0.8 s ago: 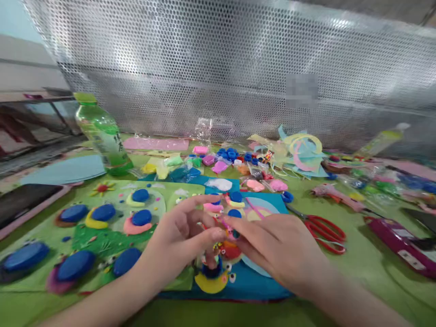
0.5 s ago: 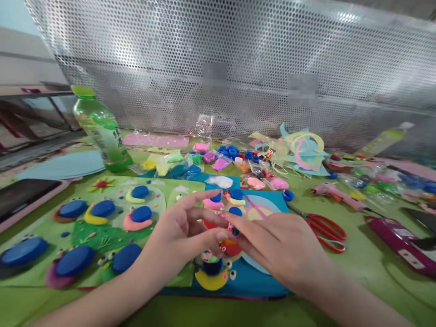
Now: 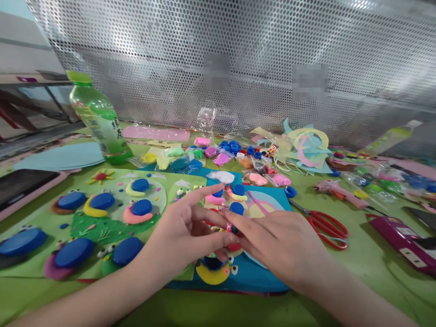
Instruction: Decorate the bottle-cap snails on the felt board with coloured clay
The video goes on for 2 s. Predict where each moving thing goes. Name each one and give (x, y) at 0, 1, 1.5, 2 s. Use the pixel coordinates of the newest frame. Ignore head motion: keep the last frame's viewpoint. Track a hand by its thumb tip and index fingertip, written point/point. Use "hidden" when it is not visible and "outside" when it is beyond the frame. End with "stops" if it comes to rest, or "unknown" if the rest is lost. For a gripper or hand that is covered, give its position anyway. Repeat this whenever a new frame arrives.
pink hot glue gun: (338, 191) (338, 191) (382, 180) hidden
left hand: (237, 234)/(222, 189) (239, 224)/(222, 193) (227, 220)/(218, 187) (177, 199)/(169, 158)
right hand: (248, 223)/(230, 213) (350, 195)/(348, 189) (357, 177)/(362, 174) (416, 236)/outside

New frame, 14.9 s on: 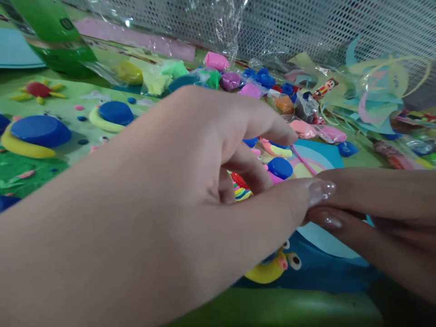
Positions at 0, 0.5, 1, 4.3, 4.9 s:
right hand: (318, 220)/(315, 246) (304, 224)/(301, 236) (300, 213)/(299, 231) (314, 255)/(296, 233) (332, 238)/(300, 235)

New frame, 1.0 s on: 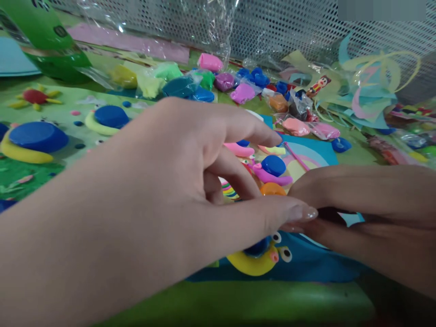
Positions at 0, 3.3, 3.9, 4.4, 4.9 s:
right hand: (285, 207)/(286, 225) (299, 247)/(286, 227) (312, 229)/(289, 229) (295, 220)/(281, 204) (279, 224)/(272, 192)

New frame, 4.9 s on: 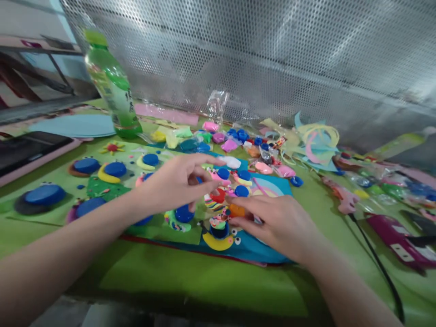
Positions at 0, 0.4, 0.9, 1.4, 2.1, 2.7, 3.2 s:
left hand: (221, 184)/(224, 167) (218, 192)/(229, 179) (206, 202)/(229, 180) (203, 196)/(229, 177) stops
right hand: (232, 220)/(230, 203) (232, 215)/(233, 203) (226, 215)/(226, 211) (225, 215)/(224, 215) (222, 215)/(221, 212) (224, 207)/(226, 215) (224, 207)/(229, 217)

